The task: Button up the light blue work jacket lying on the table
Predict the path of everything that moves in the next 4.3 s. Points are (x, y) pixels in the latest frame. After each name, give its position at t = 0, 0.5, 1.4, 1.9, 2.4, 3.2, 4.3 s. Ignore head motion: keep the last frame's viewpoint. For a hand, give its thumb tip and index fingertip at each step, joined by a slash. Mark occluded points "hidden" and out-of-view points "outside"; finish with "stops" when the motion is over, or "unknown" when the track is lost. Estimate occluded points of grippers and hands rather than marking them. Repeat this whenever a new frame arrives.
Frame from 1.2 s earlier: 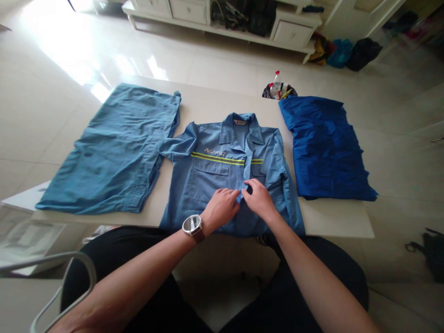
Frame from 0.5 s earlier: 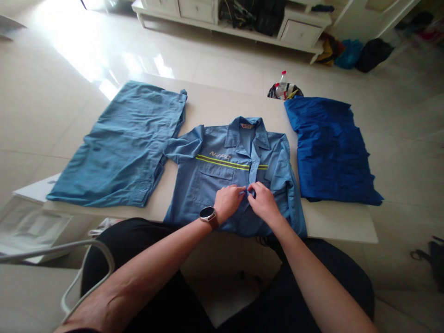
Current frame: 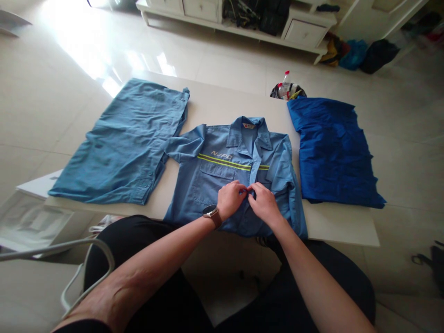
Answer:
left hand: (245, 192)/(247, 192) (246, 190)/(249, 189) (250, 189)/(248, 189) (251, 187)/(245, 187) (250, 188)/(243, 184) stops
right hand: (251, 194)/(246, 193) (255, 190)/(249, 183) (251, 190)/(249, 186) (251, 190)/(250, 187) (252, 189)/(250, 190) (251, 182)/(253, 187) (248, 188)/(251, 192)

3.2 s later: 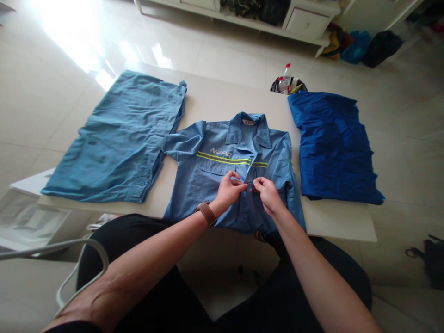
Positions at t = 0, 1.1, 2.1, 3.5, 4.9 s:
light blue work jacket with yellow stripes: (243, 172) (238, 173) (234, 176) (235, 183) (233, 185)
left hand: (251, 185)/(239, 179) (245, 192)/(241, 180) (239, 193)/(239, 185) (245, 179)/(247, 174) (243, 178)/(240, 168)
right hand: (251, 179)/(253, 184) (248, 185)/(251, 189) (324, 200)/(320, 195) (250, 179)/(245, 180) (244, 177)/(242, 168)

